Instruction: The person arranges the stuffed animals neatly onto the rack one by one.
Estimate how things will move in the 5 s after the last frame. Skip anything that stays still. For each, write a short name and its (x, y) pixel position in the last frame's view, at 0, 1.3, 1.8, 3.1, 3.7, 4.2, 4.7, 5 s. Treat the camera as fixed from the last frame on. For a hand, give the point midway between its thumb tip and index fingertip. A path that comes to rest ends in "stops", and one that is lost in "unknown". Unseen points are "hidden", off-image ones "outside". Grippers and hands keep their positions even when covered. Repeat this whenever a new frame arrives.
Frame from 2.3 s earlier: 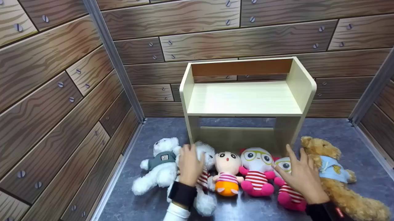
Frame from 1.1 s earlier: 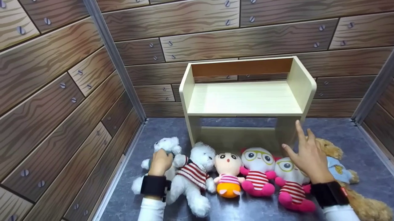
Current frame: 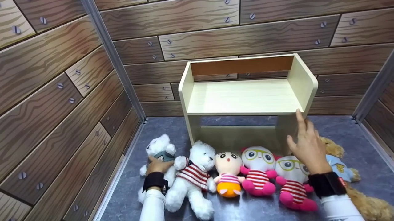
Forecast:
white teddy bear in green vest: (161, 160) (152, 151) (160, 141) (214, 112) (221, 134) (221, 138) (221, 140) (218, 140)
left hand: (169, 160) (161, 152) (166, 143) (216, 113) (225, 131) (227, 135) (233, 146) (230, 145)

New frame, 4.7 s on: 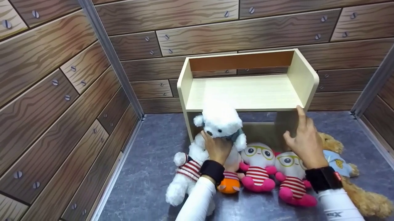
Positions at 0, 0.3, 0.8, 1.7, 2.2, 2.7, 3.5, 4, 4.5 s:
white teddy bear in green vest: (220, 137) (218, 137) (211, 138) (229, 139) (233, 139) (227, 130) (217, 125) stops
left hand: (233, 142) (229, 142) (218, 134) (238, 136) (237, 133) (231, 128) (222, 122) (220, 119) (221, 118)

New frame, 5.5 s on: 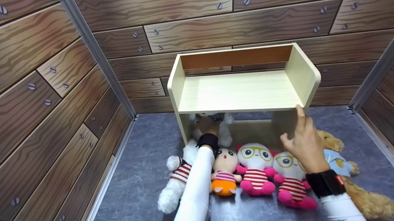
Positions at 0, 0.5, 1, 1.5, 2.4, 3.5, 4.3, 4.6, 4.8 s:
white teddy bear in red striped sweater: (182, 173) (182, 173) (182, 173) (182, 173) (182, 173) (189, 179) stops
left hand: (217, 118) (217, 119) (216, 120) (216, 120) (219, 125) (199, 169) (198, 173) stops

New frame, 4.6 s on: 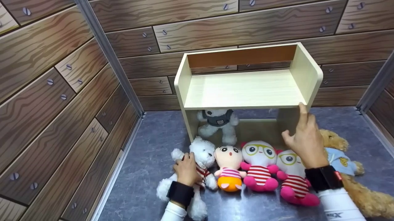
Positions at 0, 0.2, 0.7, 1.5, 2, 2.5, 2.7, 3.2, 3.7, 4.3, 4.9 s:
white teddy bear in red striped sweater: (193, 173) (193, 173) (197, 175) (201, 179) (200, 177) (201, 164) (212, 158) (226, 165) (236, 154) (237, 142) (244, 142)
small doll with orange shorts: (229, 170) (229, 170) (229, 170) (229, 170) (229, 170) (229, 170) (229, 170) (251, 187) (251, 177) (247, 173) (236, 174)
pink striped plush with yellow glasses: (260, 166) (260, 166) (260, 166) (260, 166) (260, 166) (260, 166) (260, 166) (278, 174) (283, 173) stops
pink striped plush with yellow glasses: (294, 176) (294, 176) (294, 176) (294, 176) (294, 176) (294, 176) (294, 176) (307, 186) (312, 189) stops
left hand: (202, 168) (202, 169) (205, 172) (210, 179) (207, 176) (208, 162) (218, 157) (231, 162) (238, 152) (238, 138) (244, 136)

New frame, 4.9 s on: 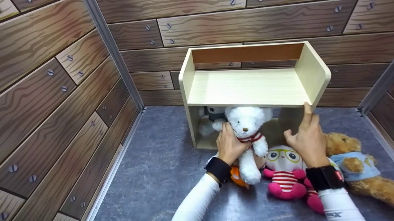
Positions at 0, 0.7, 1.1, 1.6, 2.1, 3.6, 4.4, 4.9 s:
white teddy bear in red striped sweater: (246, 140) (244, 151) (244, 137) (250, 138) (254, 136) (263, 130) (263, 124) (263, 123)
small doll with orange shorts: (243, 173) (260, 183) (248, 165) (251, 170) (257, 170) (264, 165) (263, 161) (260, 161)
pink striped plush with yellow glasses: (313, 188) (325, 187) (337, 183) stops
left hand: (246, 134) (245, 147) (244, 132) (249, 133) (252, 131) (263, 122) (260, 115) (258, 113)

